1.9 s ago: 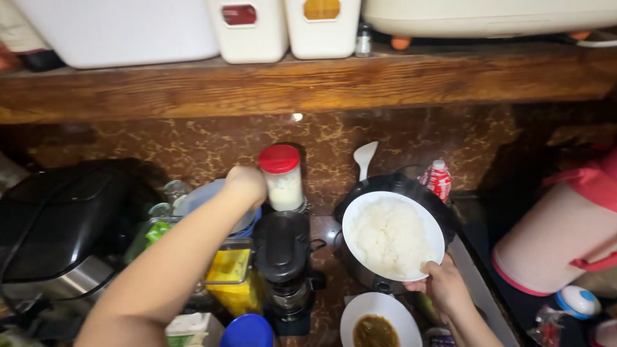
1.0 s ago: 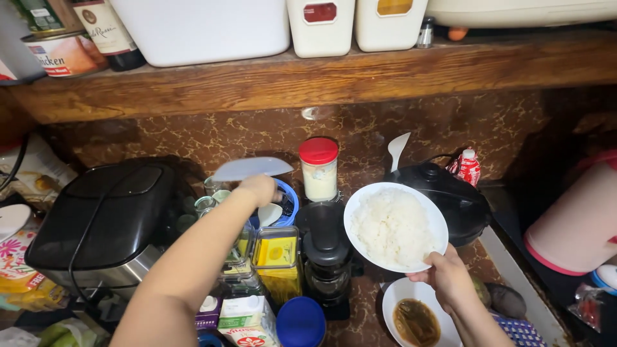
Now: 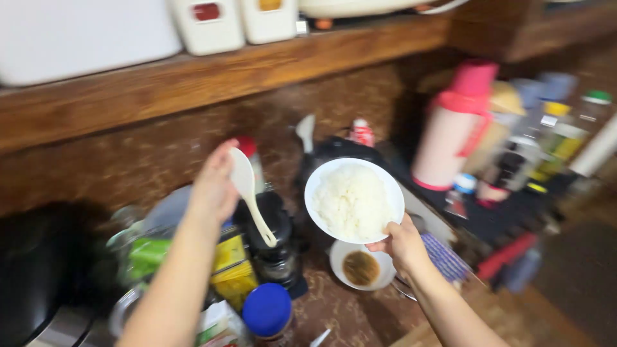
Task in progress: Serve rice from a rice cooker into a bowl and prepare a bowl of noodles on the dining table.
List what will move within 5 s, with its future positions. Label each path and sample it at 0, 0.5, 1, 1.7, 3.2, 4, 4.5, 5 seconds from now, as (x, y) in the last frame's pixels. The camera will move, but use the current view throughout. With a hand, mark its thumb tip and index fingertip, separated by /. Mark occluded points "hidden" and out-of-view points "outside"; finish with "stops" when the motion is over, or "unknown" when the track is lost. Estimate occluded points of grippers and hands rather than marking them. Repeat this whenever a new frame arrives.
white bowl of rice: (354, 200) (517, 251) outside hidden hidden hidden hidden hidden
cream rice paddle: (250, 195) (388, 241) outside hidden hidden hidden hidden hidden
left hand: (229, 157)/(234, 144) (388, 214)/(395, 210) outside unknown
right hand: (384, 227)/(377, 208) (550, 304)/(547, 275) outside unknown

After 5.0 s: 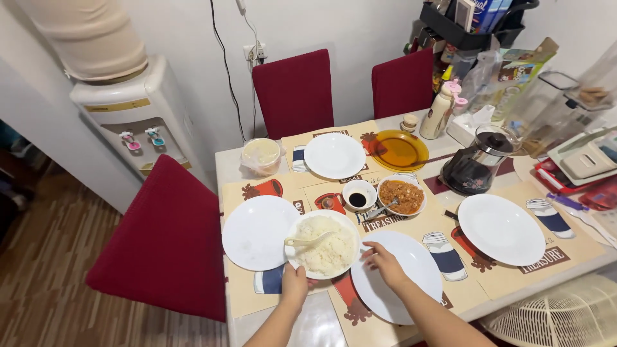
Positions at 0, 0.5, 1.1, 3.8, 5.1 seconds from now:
large white plate: (400, 277) (394, 285) (399, 292) (390, 281) (390, 281)
noodle bowl in clear plastic wrap: (261, 156) (261, 156) (261, 156) (246, 172) (250, 163)
left hand: (301, 264)/(304, 262) (303, 266)/(305, 269) (306, 268)/(308, 268) (245, 188)/(240, 187) (244, 176)/(244, 175)
right hand: (374, 251)/(363, 239) (347, 315)/(352, 277) (371, 330)/(370, 310) (340, 293)/(342, 297) (344, 281)/(347, 278)

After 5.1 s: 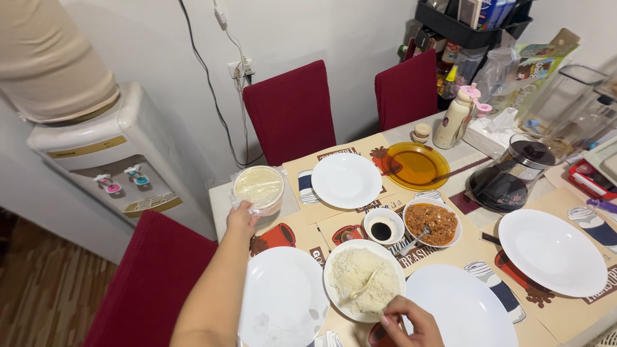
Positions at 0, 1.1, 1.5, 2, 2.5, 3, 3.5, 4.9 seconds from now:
noodle bowl in clear plastic wrap: (258, 191) outside outside outside outside outside outside outside
left hand: (249, 203)/(248, 200) outside outside outside outside outside outside/(263, 328) (266, 342)/(267, 340)
right hand: (384, 320)/(386, 316) outside (311, 345)/(315, 342) (314, 331)/(317, 326) (311, 341)/(315, 338) (313, 336)/(317, 335) (323, 324)/(323, 326) (319, 311)/(323, 312)

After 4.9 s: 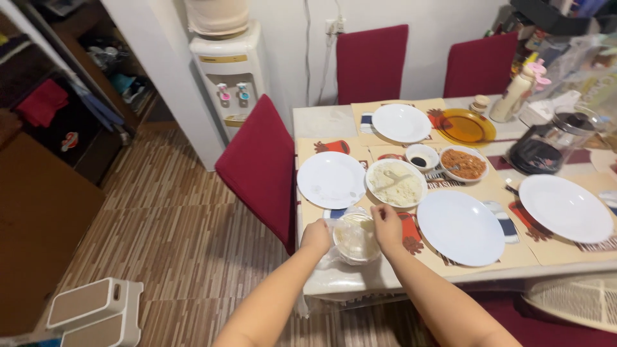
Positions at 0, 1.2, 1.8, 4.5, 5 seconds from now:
gray-handled scissors: hidden outside outside (116, 158) (167, 99)
left hand: (326, 226)/(325, 227) (31, 216)/(61, 213) (9, 203)/(16, 207) (148, 172)/(152, 181) (215, 125)/(211, 136)
right hand: (371, 207)/(373, 213) (109, 190)/(108, 194) (48, 157)/(49, 162) (227, 101)/(228, 104) (316, 93)/(319, 95)

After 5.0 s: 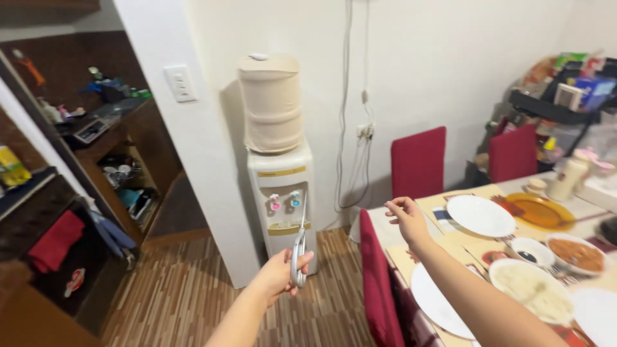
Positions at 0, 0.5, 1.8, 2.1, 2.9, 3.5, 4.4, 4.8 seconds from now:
gray-handled scissors: (300, 247) (357, 306) outside outside outside outside outside outside
left hand: (310, 253)/(301, 265) (353, 313)/(355, 313) outside outside outside outside outside outside
right hand: (389, 204)/(390, 204) (447, 254)/(452, 255) outside outside outside outside outside outside

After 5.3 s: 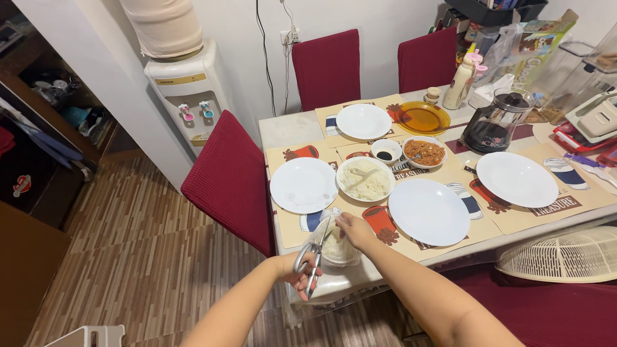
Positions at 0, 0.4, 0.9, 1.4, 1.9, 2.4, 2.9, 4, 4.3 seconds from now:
gray-handled scissors: (314, 254) (316, 249) (322, 247) (313, 253) (308, 266) (318, 260) (315, 260) (309, 271) (286, 248)
left hand: (312, 265)/(317, 276) (315, 259)/(321, 268) (326, 253)/(328, 261) (317, 257)/(315, 267) (309, 277)/(303, 289) (317, 266)/(321, 273) (316, 269)/(316, 275) (311, 281)/(314, 285) (288, 266)/(295, 264)
right hand: (338, 220)/(339, 226) (338, 221)/(340, 225) (339, 227)/(338, 229) (342, 229)/(345, 234) (342, 234)/(349, 226) (341, 237)/(342, 234) (342, 236)/(344, 235) (352, 226)/(350, 229) (350, 227)/(347, 229)

